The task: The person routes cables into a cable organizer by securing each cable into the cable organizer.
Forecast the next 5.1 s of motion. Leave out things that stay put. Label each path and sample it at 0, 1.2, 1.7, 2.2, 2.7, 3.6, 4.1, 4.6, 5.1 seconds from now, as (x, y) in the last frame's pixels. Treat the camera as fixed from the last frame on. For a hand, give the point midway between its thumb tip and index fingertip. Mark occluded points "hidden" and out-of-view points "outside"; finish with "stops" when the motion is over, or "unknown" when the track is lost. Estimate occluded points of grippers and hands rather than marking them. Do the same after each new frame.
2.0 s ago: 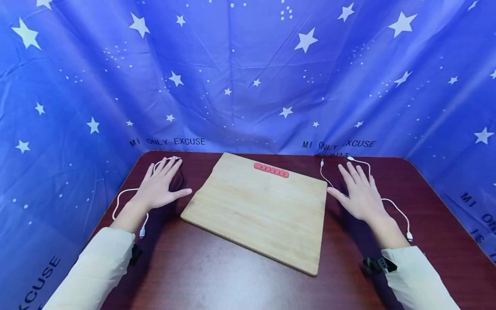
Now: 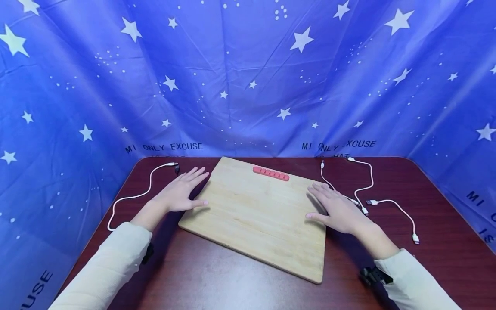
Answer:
left hand: (211, 188) (226, 191) (227, 191) (226, 191) (227, 193) stops
right hand: (312, 202) (304, 219) (304, 220) (302, 221) (303, 221) (302, 216) stops

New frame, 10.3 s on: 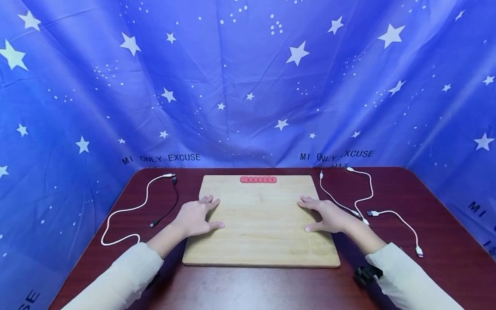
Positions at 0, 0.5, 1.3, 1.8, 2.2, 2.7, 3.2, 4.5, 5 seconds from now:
short black USB cable: (175, 202) (175, 202) (175, 202) (175, 202) (175, 202) (175, 202) (175, 186) (179, 191) (188, 209)
left hand: (224, 213) (224, 214) (216, 211) (203, 201) (194, 197) (180, 188) (176, 184) (176, 192) (188, 194)
right hand: (306, 218) (306, 218) (302, 215) (293, 218) (286, 219) (277, 218) (270, 218) (242, 217) (233, 219)

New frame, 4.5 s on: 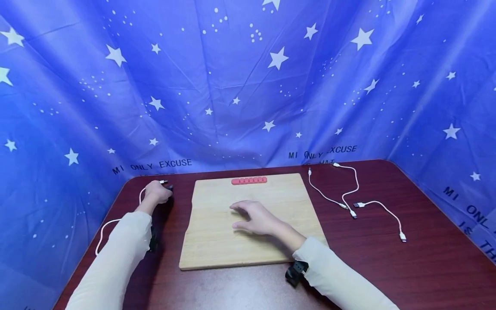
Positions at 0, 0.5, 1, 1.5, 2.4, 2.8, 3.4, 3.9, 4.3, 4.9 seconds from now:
short black USB cable: (169, 189) (177, 204) (175, 213) (177, 217) (197, 223) (204, 216) (216, 210) (217, 209) (223, 208) (229, 206)
left hand: (168, 197) (181, 198) (185, 200) (195, 199) (212, 194) (216, 189) (217, 182) (218, 178) (221, 176) (223, 173)
right hand: (234, 217) (226, 219) (215, 221) (205, 225) (206, 219) (210, 217) (217, 217) (220, 218) (225, 219) (232, 217)

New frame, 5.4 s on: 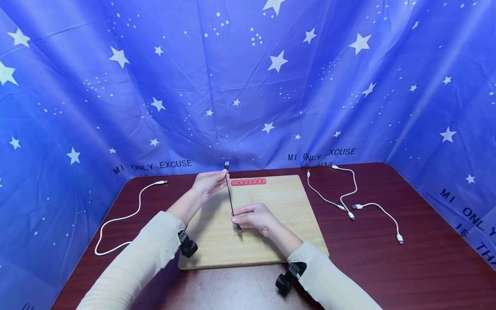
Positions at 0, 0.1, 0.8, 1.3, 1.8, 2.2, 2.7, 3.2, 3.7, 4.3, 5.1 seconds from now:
left hand: (229, 173) (230, 173) (230, 174) (232, 176) (234, 177) (238, 172) (238, 174) (239, 172) (239, 173) (242, 175) (242, 177)
right hand: (236, 219) (237, 219) (240, 219) (246, 218) (247, 218) (246, 212) stops

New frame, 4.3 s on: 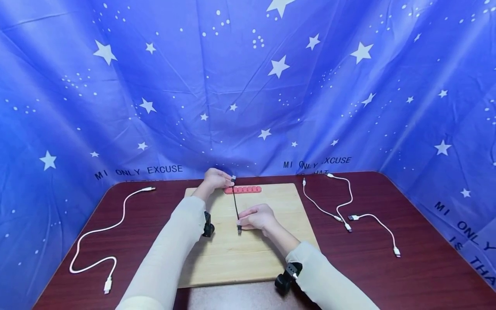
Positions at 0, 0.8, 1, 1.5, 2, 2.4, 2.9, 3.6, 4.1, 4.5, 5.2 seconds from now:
long white USB cable: (96, 231) (96, 231) (96, 231) (96, 231) (96, 231) (96, 231) (96, 231) (83, 238) (82, 239) (129, 219) (132, 233)
left hand: (236, 182) (236, 184) (236, 184) (232, 182) (209, 179) (184, 180) (157, 186) (142, 195) (143, 199) (146, 200) (154, 201)
right hand: (240, 221) (238, 223) (238, 224) (238, 225) (238, 221) (233, 219) (226, 223) (218, 226) (209, 229) (199, 229) (185, 231)

